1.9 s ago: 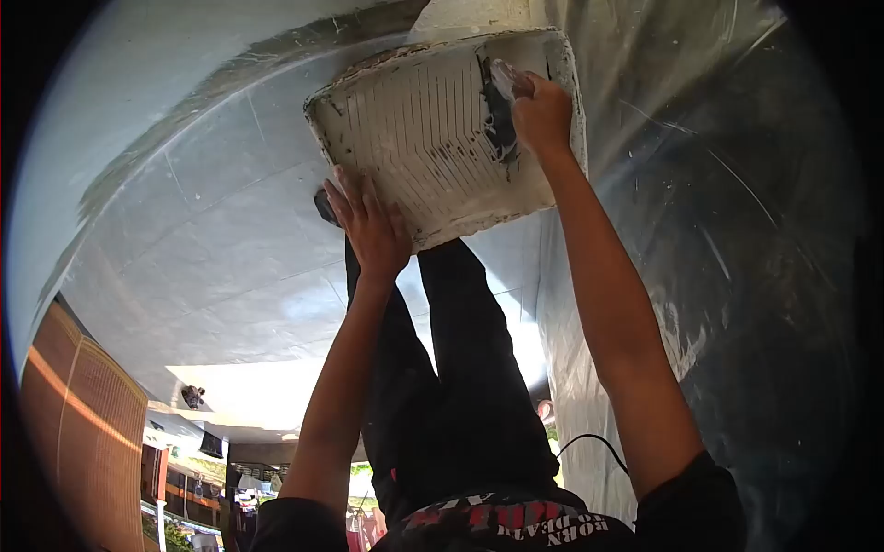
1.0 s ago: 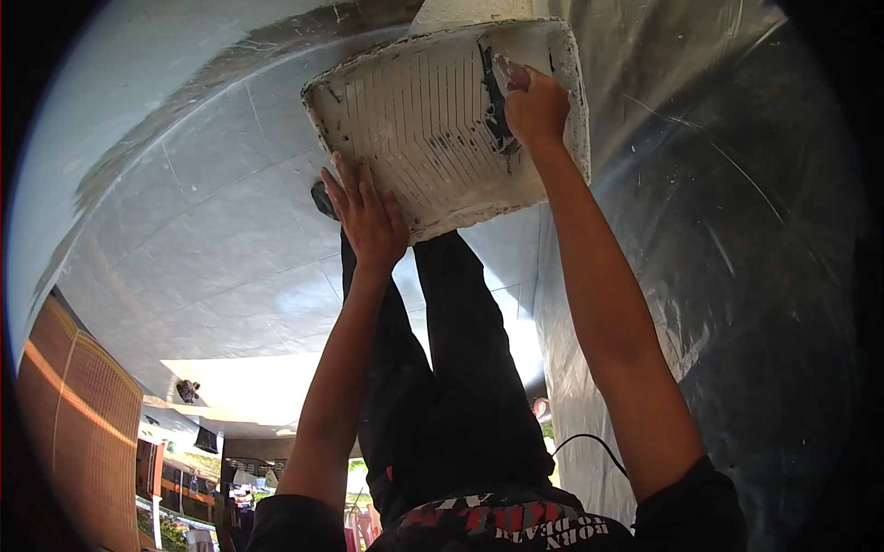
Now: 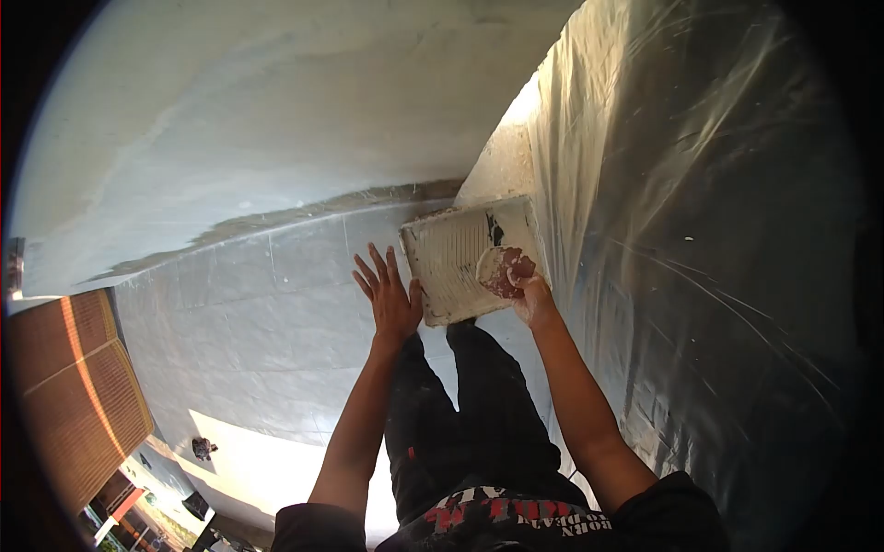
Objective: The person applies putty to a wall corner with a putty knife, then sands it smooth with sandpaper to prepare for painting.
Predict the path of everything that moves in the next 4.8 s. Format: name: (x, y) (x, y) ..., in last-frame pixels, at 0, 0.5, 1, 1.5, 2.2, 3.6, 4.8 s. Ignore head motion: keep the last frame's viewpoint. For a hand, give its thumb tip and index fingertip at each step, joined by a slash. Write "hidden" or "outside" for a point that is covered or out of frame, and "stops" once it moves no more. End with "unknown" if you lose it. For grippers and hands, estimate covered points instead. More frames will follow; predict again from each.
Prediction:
red plastic putty scraper: (504, 272) (622, 32) hidden hidden hidden hidden hidden
left hand: (416, 279)/(388, 248) (228, 127)/(126, 73) unknown
right hand: (507, 271)/(504, 254) (635, 86)/outside unknown

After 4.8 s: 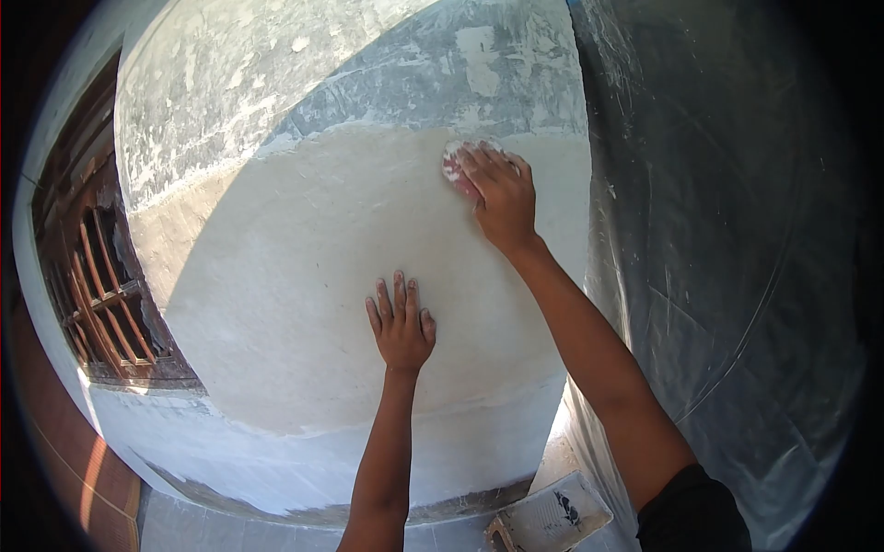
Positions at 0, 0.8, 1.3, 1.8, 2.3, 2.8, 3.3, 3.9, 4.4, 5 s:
red plastic putty scraper: (468, 167) (511, 286) (505, 188) (568, 503) (576, 501) (569, 514) (563, 527) (578, 508) (572, 525) (559, 447)
right hand: (486, 201)/(464, 169) (514, 300)/(502, 276) (513, 211)/(497, 181) (565, 502)/(561, 500) (575, 503)/(574, 500) (569, 515)/(565, 509) (565, 529)/(562, 526) (577, 512)/(576, 509) (571, 526)/(568, 521) (562, 448)/(557, 436)

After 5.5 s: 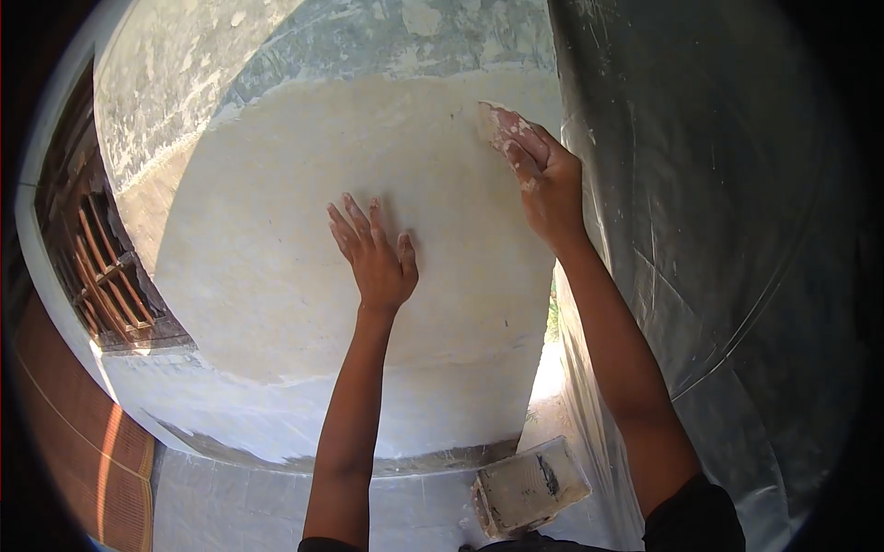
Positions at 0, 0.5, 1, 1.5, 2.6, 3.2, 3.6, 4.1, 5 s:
red plastic putty scraper: (511, 135) (452, 171) (462, 141) (463, 113) (463, 114) (471, 174) (463, 249) (426, 164) (483, 233)
left hand: (403, 236)/(373, 199) (389, 237)/(369, 199) (389, 240)/(370, 202) (387, 241)/(372, 205) (387, 248)/(375, 214) (386, 249)/(373, 215) unknown
right hand: (506, 147)/(503, 125) (467, 190)/(447, 156) (474, 166)/(452, 132) (471, 142)/(454, 108) (479, 129)/(460, 99) (477, 194)/(461, 164) (468, 258)/(449, 234) (427, 184)/(412, 157) (493, 248)/(475, 218)

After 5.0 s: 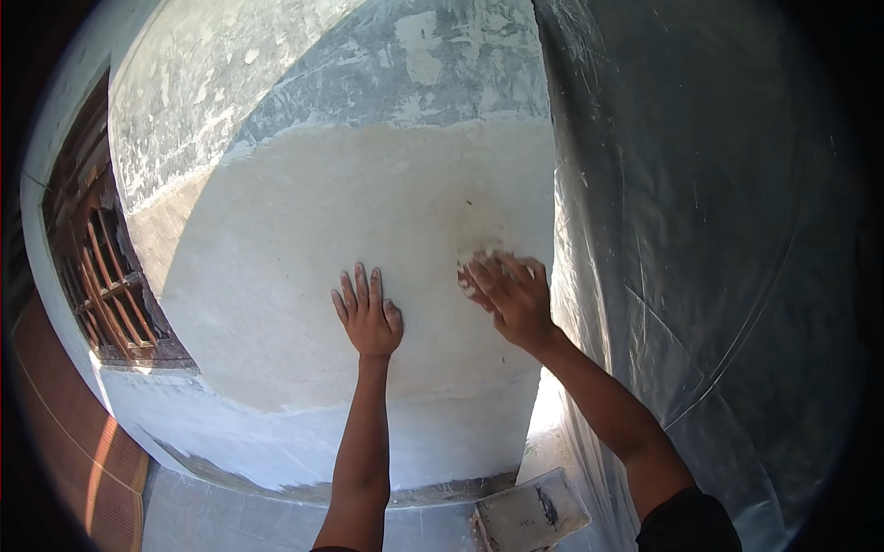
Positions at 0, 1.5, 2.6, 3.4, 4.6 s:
red plastic putty scraper: (479, 276) (549, 496) (539, 503) (544, 502) (558, 500)
left hand: (385, 300)/(374, 268) (503, 537)/(487, 524) stops
right hand: (489, 290)/(472, 263) (552, 502)/(549, 496) (543, 510)/(541, 500) (548, 505)/(545, 499) (555, 509)/(553, 502)

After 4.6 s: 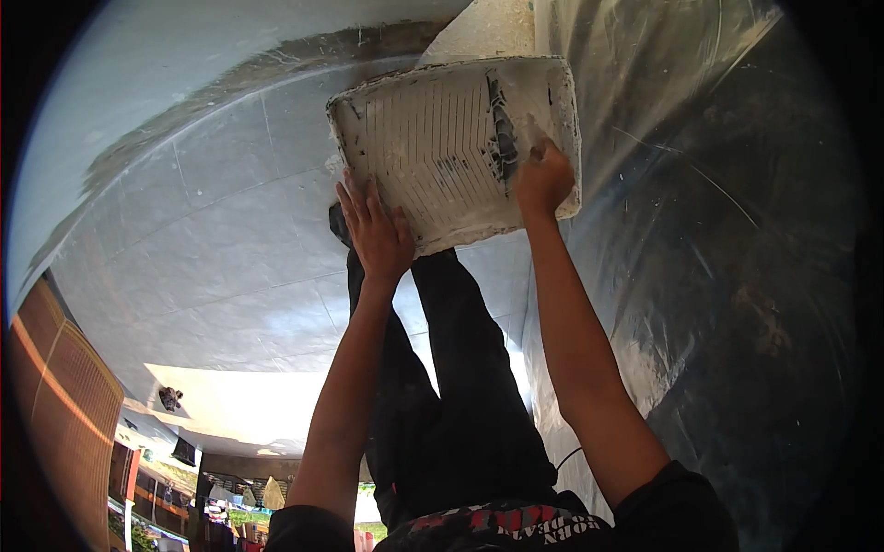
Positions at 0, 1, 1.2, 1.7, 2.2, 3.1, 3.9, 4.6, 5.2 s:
red plastic putty scraper: (535, 141) (648, 189) hidden hidden hidden hidden hidden hidden hidden
left hand: (395, 208)/(369, 177) (304, 215)/(206, 147) unknown
right hand: (522, 158)/(520, 136) (677, 208)/(659, 121) unknown

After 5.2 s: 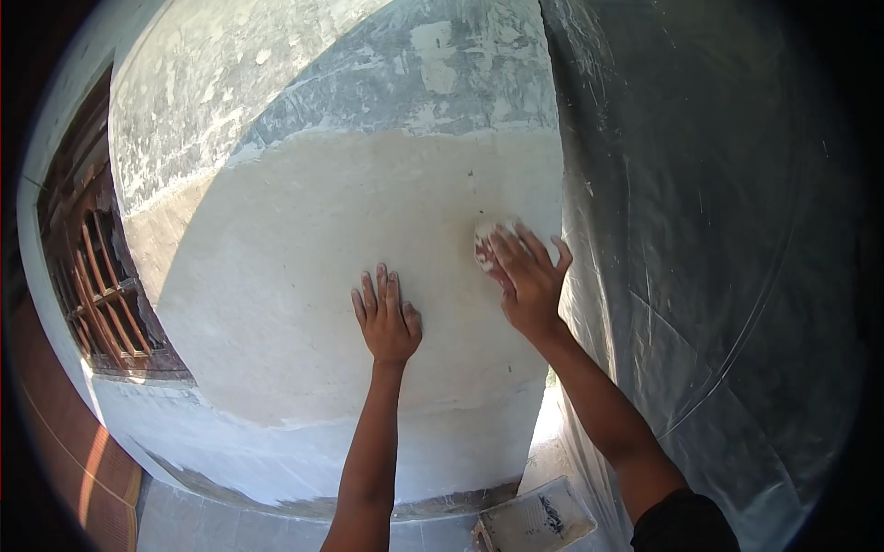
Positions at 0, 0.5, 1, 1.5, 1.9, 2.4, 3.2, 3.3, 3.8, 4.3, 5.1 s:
red plastic putty scraper: (496, 248) (508, 340) (573, 514) (572, 550) outside (564, 548) (556, 544) (556, 544) outside outside (567, 543)
left hand: (404, 303)/(391, 273) (417, 349)/(402, 322) outside (499, 550)/(481, 541) (502, 541)/(484, 529) (525, 538)/(507, 523) (533, 548)/(509, 526) stops
right hand: (504, 271)/(493, 238) (502, 358)/(495, 337) (571, 509)/(569, 507) (571, 550)/(576, 548) outside (562, 546)/(569, 545) (551, 541)/(562, 541) (551, 540)/(562, 540) (548, 550)/(556, 551) outside (566, 539)/(570, 541)

